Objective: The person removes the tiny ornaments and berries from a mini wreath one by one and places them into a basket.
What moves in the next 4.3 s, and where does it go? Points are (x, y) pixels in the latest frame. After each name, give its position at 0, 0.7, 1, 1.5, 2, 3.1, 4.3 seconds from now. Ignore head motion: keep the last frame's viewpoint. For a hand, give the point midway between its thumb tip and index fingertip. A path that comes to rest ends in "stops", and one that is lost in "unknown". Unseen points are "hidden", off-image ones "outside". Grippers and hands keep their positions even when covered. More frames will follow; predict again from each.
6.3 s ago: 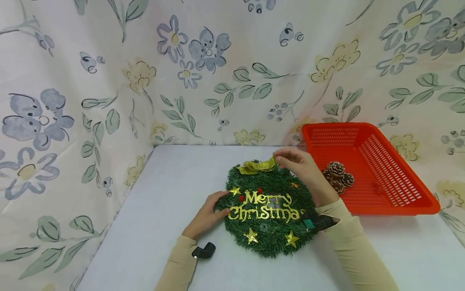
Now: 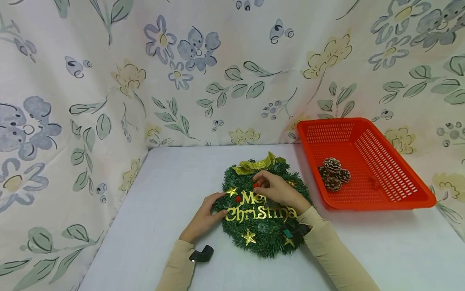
small red berry: (256, 185) (258, 179) (260, 174) (267, 167) (275, 161) (298, 152) (325, 147)
right hand: (253, 187) (256, 179) (257, 177) (265, 169) (274, 163) (297, 152) (324, 147)

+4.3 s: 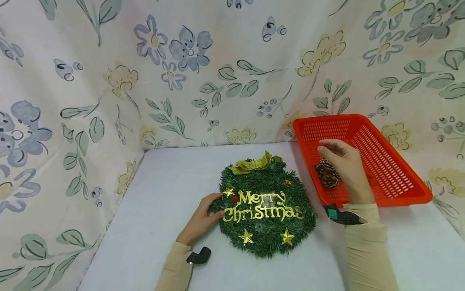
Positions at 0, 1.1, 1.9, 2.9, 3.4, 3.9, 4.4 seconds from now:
right hand: (320, 145) (331, 143) (298, 149) (245, 161) (235, 170) (232, 184) (229, 195)

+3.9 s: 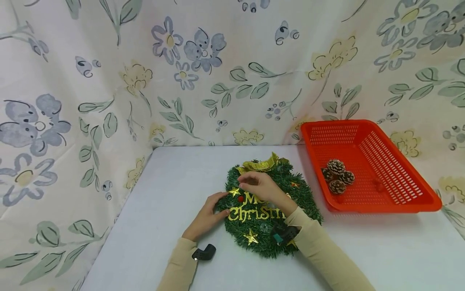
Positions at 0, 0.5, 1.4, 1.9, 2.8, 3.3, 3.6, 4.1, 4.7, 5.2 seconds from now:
small red berry: (240, 199) (240, 199) (241, 198) (241, 198) (243, 194) (247, 184) (250, 178) (256, 171) (266, 164) (283, 154)
right hand: (239, 184) (235, 195) (238, 200) (239, 199) (241, 193) (244, 185) (248, 180) (253, 174) (264, 164) (282, 154)

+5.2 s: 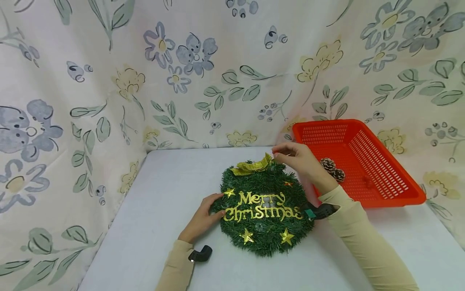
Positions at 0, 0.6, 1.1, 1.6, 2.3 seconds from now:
small red berry: (275, 154) (296, 145) (307, 143) (318, 141) hidden
right hand: (274, 154) (295, 146) (307, 144) (317, 140) (330, 139)

